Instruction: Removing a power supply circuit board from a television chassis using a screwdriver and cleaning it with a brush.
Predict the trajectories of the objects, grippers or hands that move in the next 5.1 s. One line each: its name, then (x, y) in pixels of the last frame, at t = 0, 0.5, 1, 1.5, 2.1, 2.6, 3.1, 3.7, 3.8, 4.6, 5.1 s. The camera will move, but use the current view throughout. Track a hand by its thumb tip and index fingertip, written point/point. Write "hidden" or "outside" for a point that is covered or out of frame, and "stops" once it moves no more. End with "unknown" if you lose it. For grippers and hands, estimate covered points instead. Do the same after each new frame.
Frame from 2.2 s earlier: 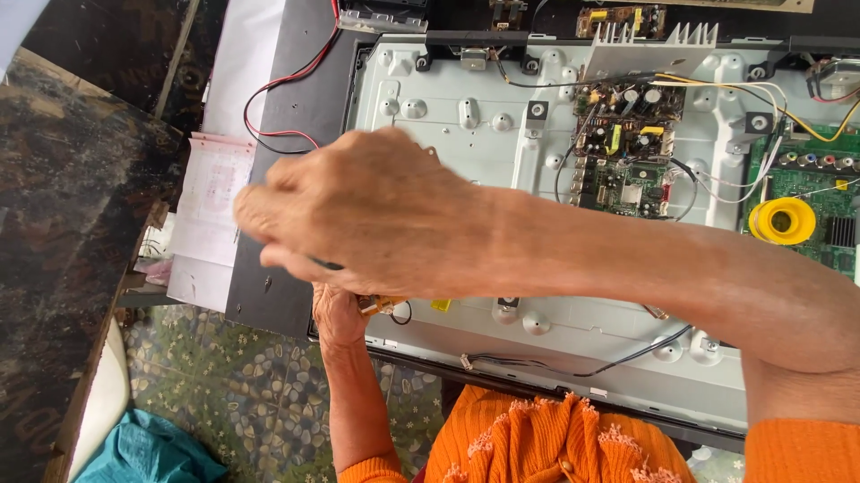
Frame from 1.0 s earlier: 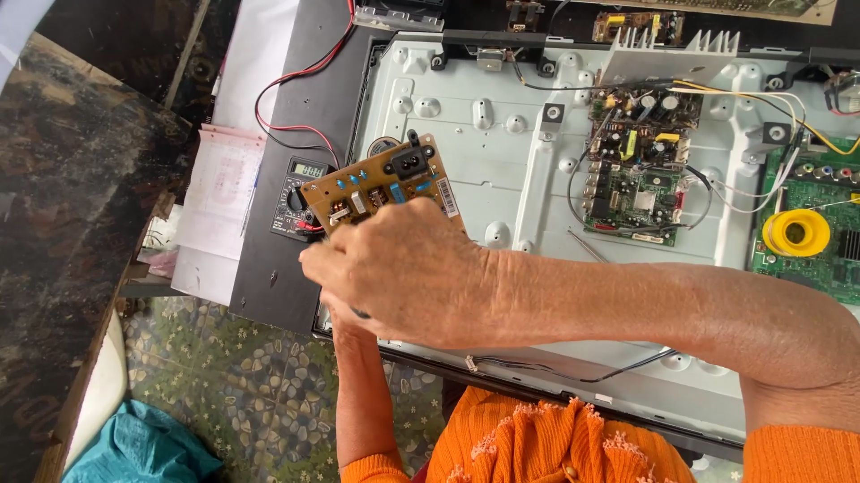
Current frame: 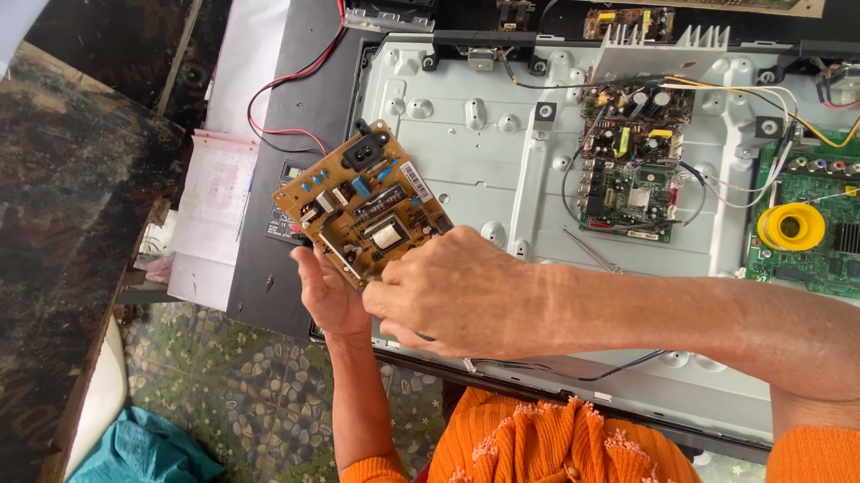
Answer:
brown power supply circuit board: (364, 208) (367, 214) (373, 214) (378, 215) (371, 216) stops
paintbrush with grey-black handle: (421, 335) (407, 310) (403, 262) (439, 304) (482, 323) (473, 282) (485, 331) (513, 310) (512, 316) (511, 314) (410, 246)
left hand: (295, 253)/(326, 213) (311, 249)/(322, 215) (313, 242)/(332, 212) (320, 245)/(334, 210) (315, 247)/(322, 215) (319, 242)/(334, 222) (311, 248)/(319, 217) (312, 255)/(319, 224) (315, 254)/(321, 223) (309, 252)/(319, 222) (320, 256)/(331, 226)
right hand: (386, 325)/(399, 303) (413, 360)/(424, 342) (427, 323)/(431, 305) (461, 330)/(467, 336) (491, 346)/(499, 346) (498, 315)/(489, 311) (496, 353)/(504, 349) (505, 321)/(511, 320) (514, 339)/(519, 332) (529, 340)/(531, 336) (446, 273)/(443, 276)

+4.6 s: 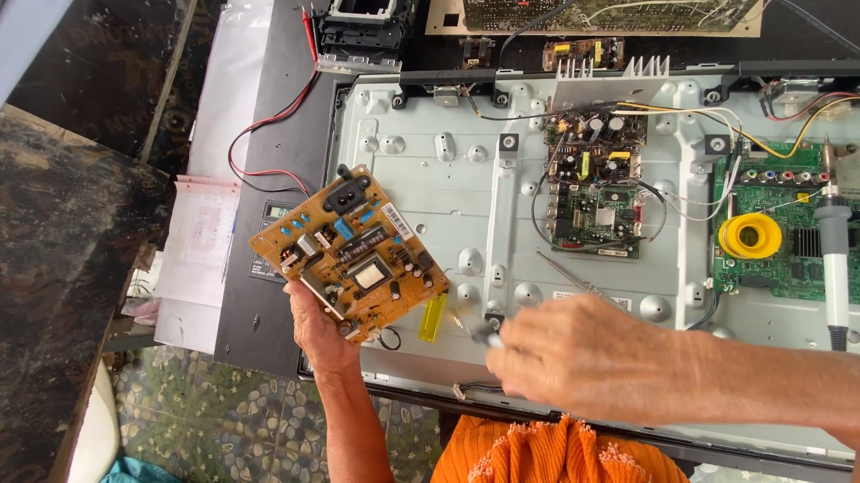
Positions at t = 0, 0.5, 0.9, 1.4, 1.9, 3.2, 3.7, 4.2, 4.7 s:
brown power supply circuit board: (351, 255) (353, 252) (355, 263) (354, 256) (349, 262) (352, 222) (350, 240) (337, 253) (331, 246)
paintbrush with grey-black handle: (489, 338) (379, 281) (462, 217) (444, 271) (364, 251) (293, 261) (317, 302) (386, 338) (515, 389)
left hand: (291, 288)/(302, 258) (304, 292)/(313, 261) (297, 293)/(306, 262) (298, 291)/(300, 259) (306, 288)/(323, 247) (312, 270)/(336, 228) (300, 274)/(317, 240) (283, 287)/(287, 260) (280, 283)/(282, 252)
right hand: (508, 362)/(510, 358) (417, 304)/(413, 309) (485, 266)/(471, 248) (465, 315)/(461, 294) (386, 301)/(392, 278) (312, 323)/(318, 296) (348, 336)/(328, 331) (409, 393)/(420, 363) (556, 472)/(552, 434)

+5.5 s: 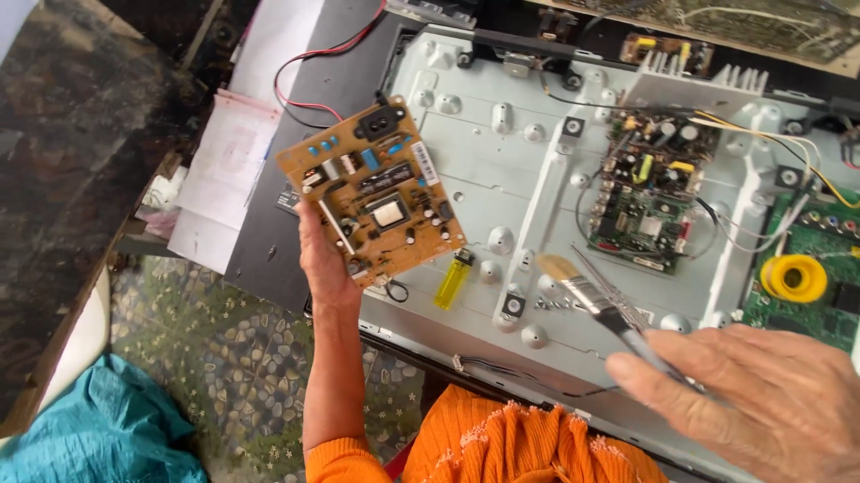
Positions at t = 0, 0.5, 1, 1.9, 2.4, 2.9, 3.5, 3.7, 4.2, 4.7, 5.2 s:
brown power supply circuit board: (372, 192) (379, 188) (379, 188) (389, 196) (401, 201) (397, 204) (403, 201) (401, 202) (404, 207) (410, 213) (412, 212)
paintbrush with grey-black handle: (614, 319) (661, 293) (692, 297) (736, 308) (744, 307) (742, 310) (740, 309) stops
left hand: (304, 210)/(332, 173) (317, 202)/(348, 179) (309, 204)/(336, 183) (320, 211)/(346, 183) (333, 207)/(352, 176) (325, 209)/(343, 182) (329, 206)/(348, 178) (328, 206)/(348, 180) (329, 209)/(346, 186) (336, 214)/(345, 197) (339, 212)/(348, 195)
right hand: outside/(619, 352) (718, 384)/(681, 316) (736, 379)/(713, 321) (759, 374)/(746, 339) (761, 380)/(753, 337) (755, 360)/(749, 335) (754, 381)/(745, 335) (755, 388)/(746, 333) (752, 365)/(748, 330) (748, 360)/(747, 330) (750, 358)/(747, 328)

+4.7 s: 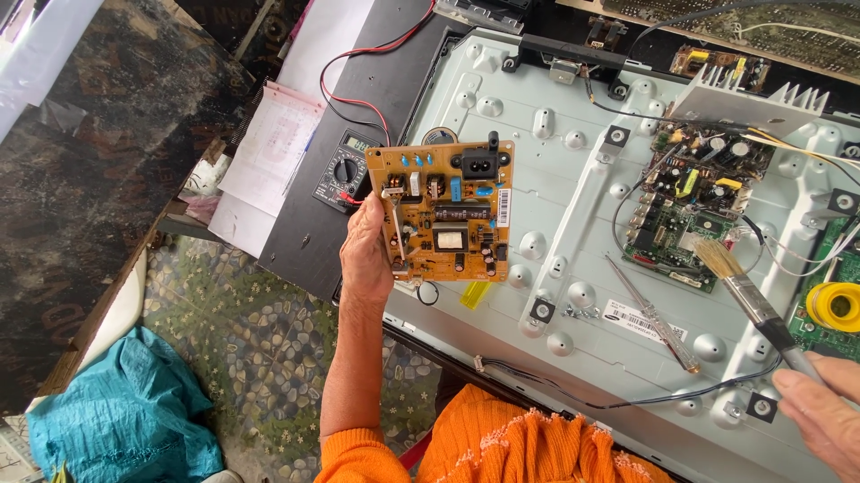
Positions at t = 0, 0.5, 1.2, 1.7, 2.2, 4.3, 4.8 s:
brown power supply circuit board: (441, 212) (443, 211) (407, 158) (417, 148) (458, 158) (440, 156) (410, 151)
paintbrush with grey-black handle: (775, 333) (774, 331) (785, 349) outside hidden hidden hidden
left hand: (370, 208)/(379, 191) (373, 206)/(382, 190) (347, 158)/(364, 144) (358, 149)/(369, 127) (410, 147)/(426, 127) (390, 148)/(402, 120) (355, 160)/(359, 133)
right hand: (782, 388)/(782, 358) (784, 387)/(783, 356) (811, 443)/(795, 380) outside unknown

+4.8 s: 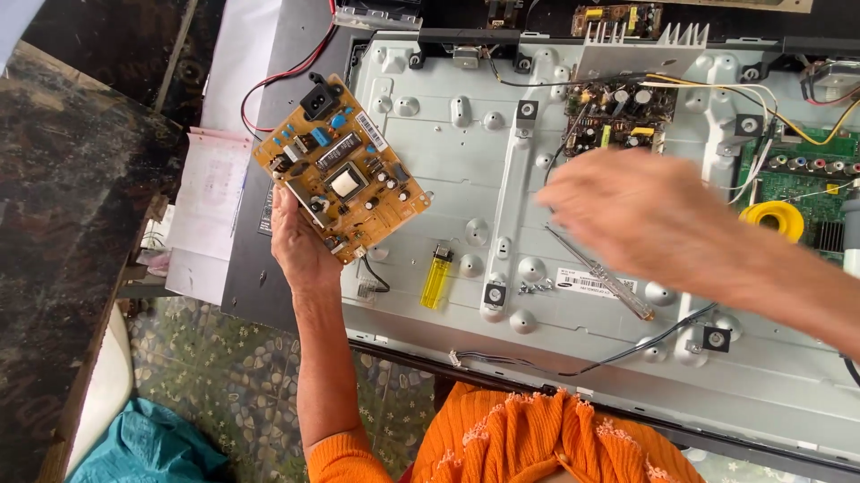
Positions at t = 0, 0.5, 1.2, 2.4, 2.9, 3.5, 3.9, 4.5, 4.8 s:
brown power supply circuit board: (341, 169) (334, 179) (392, 171) (437, 173) (449, 175) (451, 178) (451, 176) (446, 171) (446, 170)
left hand: (286, 191)/(285, 162) (287, 199)/(274, 180) (334, 171)/(337, 151) (393, 143)/(400, 137) (402, 136)/(399, 133) (417, 162)/(406, 143) (420, 167)/(407, 162) (418, 162)/(402, 159) (404, 166)/(395, 156)
right hand: (563, 211)/(540, 196) (446, 259)/(436, 266) (444, 153)/(434, 139) (483, 98)/(494, 111) (494, 95)/(501, 113) (496, 98)/(504, 115) (490, 96)/(499, 108) stops

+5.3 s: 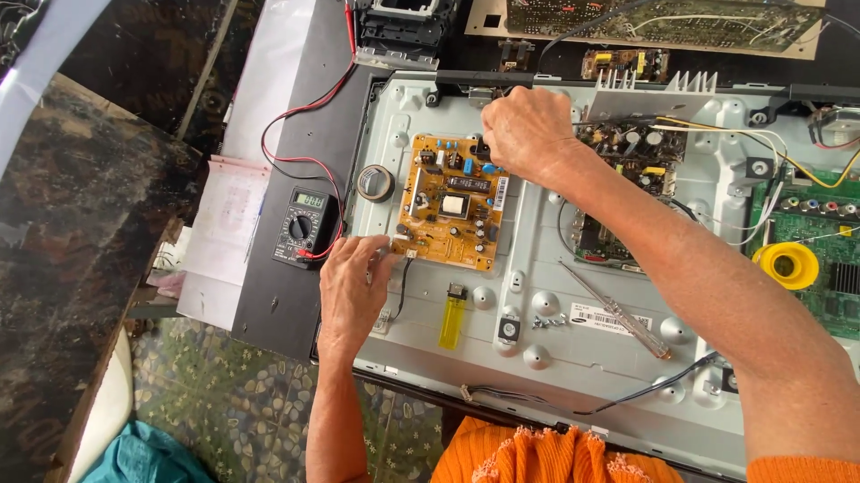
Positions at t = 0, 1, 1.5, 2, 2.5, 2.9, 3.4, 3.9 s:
left hand: (394, 253)/(389, 242) (399, 250)/(393, 248) (397, 247)/(393, 249) (397, 246)/(393, 250) (398, 247)/(397, 248) (399, 249)/(395, 247) (396, 251)/(395, 244) (448, 296)/(434, 275)
right hand: (496, 126)/(506, 143) (495, 133)/(501, 139) (498, 137)/(499, 144) (498, 140)/(498, 145) (495, 135)/(497, 139) (497, 138)/(499, 139) (498, 122)/(498, 138) (608, 136)/(623, 178)

